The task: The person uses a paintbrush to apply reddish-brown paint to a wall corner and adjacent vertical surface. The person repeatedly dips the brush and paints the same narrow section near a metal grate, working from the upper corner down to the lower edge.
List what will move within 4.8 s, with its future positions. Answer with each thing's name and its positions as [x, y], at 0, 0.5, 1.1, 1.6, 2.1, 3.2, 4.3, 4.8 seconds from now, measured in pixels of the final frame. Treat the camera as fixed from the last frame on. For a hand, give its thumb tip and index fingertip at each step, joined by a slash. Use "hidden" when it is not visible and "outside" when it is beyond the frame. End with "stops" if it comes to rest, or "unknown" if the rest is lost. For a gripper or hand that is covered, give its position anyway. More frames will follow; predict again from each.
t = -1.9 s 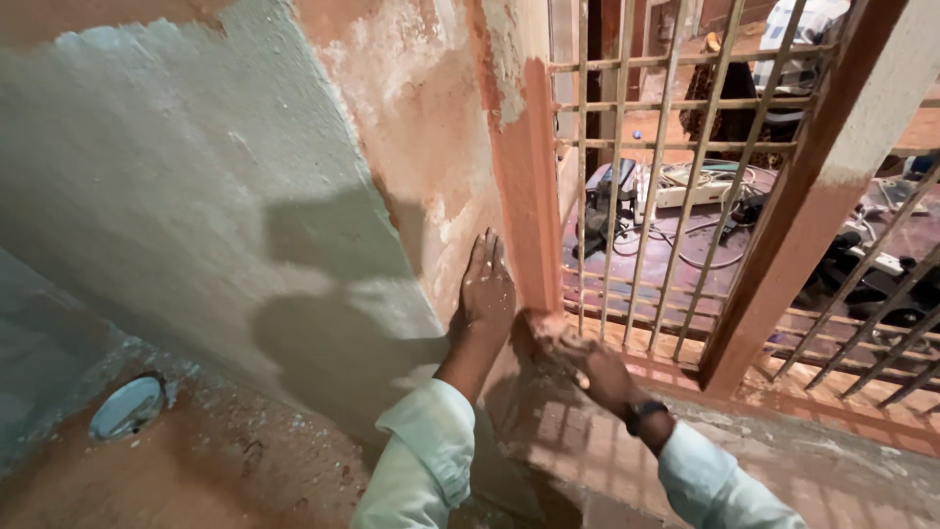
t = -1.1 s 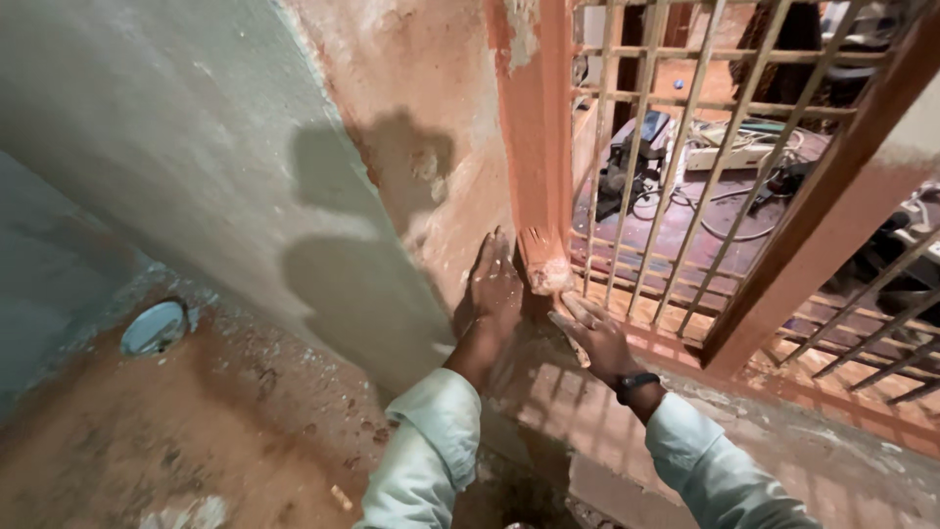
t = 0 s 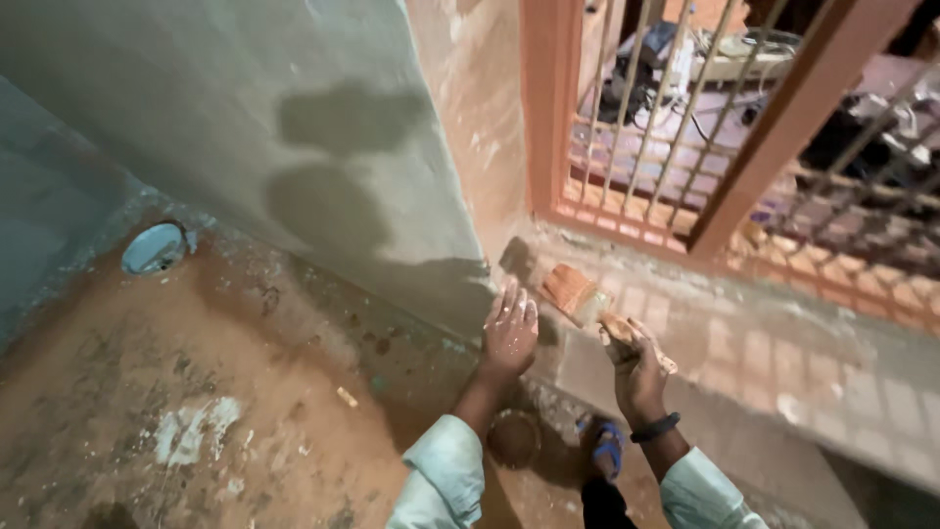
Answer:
wooden-handled paintbrush: [596, 312] [578, 402] [562, 437] [525, 431] [555, 437] [635, 322] [537, 233] [549, 245]
left hand: [529, 330]/[530, 296] [522, 409]/[512, 381] [521, 463]/[501, 429] [525, 479]/[512, 442] [514, 480]/[489, 435] [564, 340]/[555, 294] [544, 265]/[541, 227] [544, 261]/[540, 224]
right hand: [640, 324]/[628, 304] [626, 416]/[607, 397] [577, 442]/[573, 431] [518, 433]/[517, 425] [592, 442]/[587, 436] [645, 376]/[630, 336] [535, 242]/[537, 243] [548, 250]/[552, 249]

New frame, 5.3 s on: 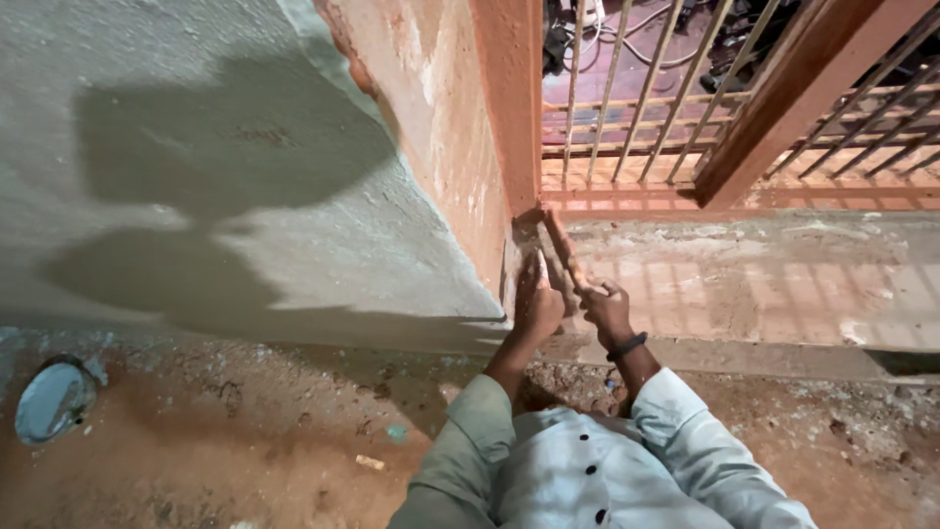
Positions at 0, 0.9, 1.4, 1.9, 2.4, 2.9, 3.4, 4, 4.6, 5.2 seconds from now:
wooden-handled paintbrush: [571, 262] [636, 263] [544, 263] [709, 271] [577, 261] [673, 265] [702, 263] [611, 268] [735, 268] [545, 255]
left hand: [551, 285]/[537, 241] [559, 283]/[546, 242] [554, 276]/[538, 235] [608, 281]/[600, 237] [572, 281]/[559, 238] [606, 284]/[595, 238] [625, 281]/[621, 239] [599, 280]/[594, 235] [626, 286]/[622, 244] [563, 280]/[554, 246]
right hand: [571, 272]/[570, 262] [628, 273]/[639, 268] [552, 279]/[556, 270] [701, 275]/[712, 280] [576, 268]/[575, 263] [674, 268]/[676, 269] [704, 261]/[694, 255] [622, 276]/[603, 265] [739, 270]/[724, 267] [555, 277]/[552, 274]

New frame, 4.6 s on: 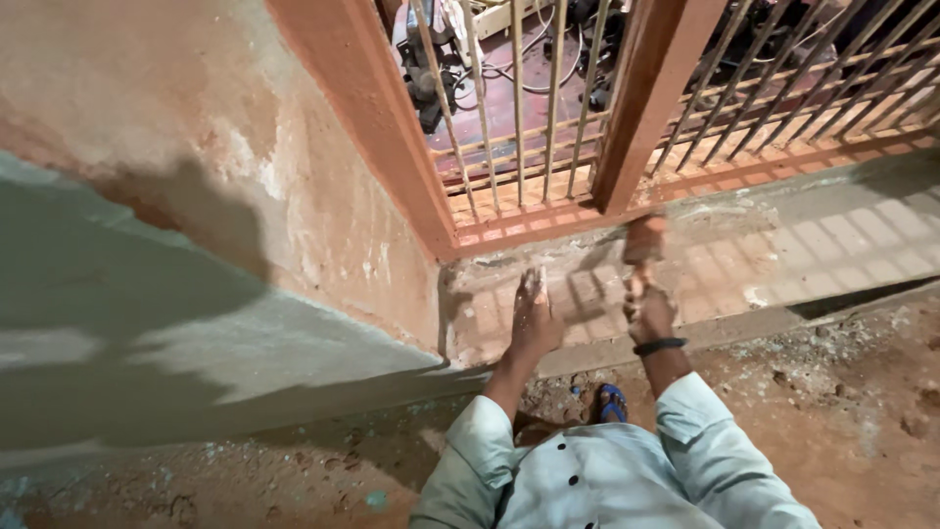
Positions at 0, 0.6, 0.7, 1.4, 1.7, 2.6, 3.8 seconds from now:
wooden-handled paintbrush: [642, 263] [469, 291] [456, 290] [583, 270] [658, 264] [633, 256] [652, 250]
left hand: [554, 300]/[541, 262] [495, 308]/[478, 278] [487, 309]/[473, 278] [563, 300]/[553, 259] [596, 303]/[587, 260] [584, 296]/[575, 254] [627, 279]/[604, 241]
right hand: [645, 264]/[633, 263] [483, 309]/[481, 306] [474, 313]/[475, 311] [586, 279]/[588, 275] [656, 275]/[661, 272] [638, 273]/[636, 269] [654, 269]/[654, 266]

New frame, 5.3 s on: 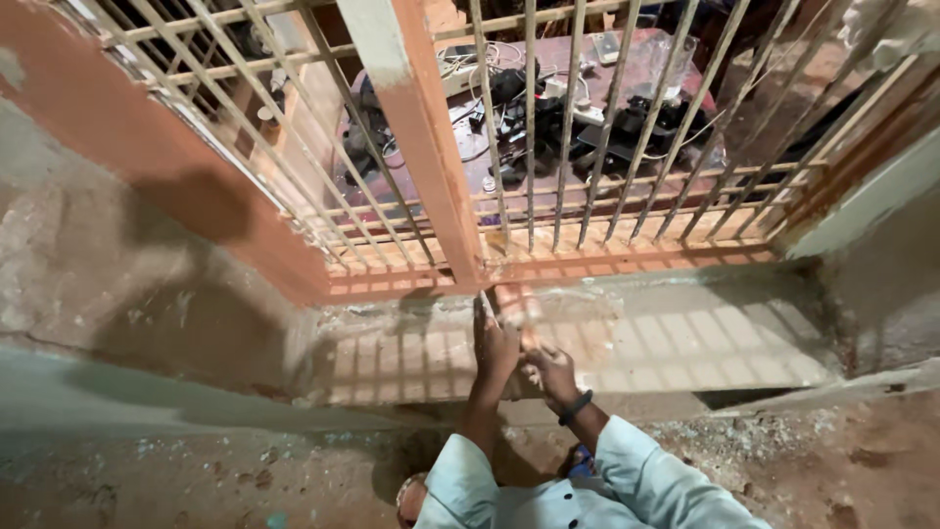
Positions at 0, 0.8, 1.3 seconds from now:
wooden-handled paintbrush: [524, 326] [511, 319] [556, 323]
left hand: [510, 314]/[480, 286] [486, 322]/[464, 290] [497, 321]/[478, 289]
right hand: [519, 337]/[513, 333] [506, 330]/[498, 335] [551, 329]/[547, 328]

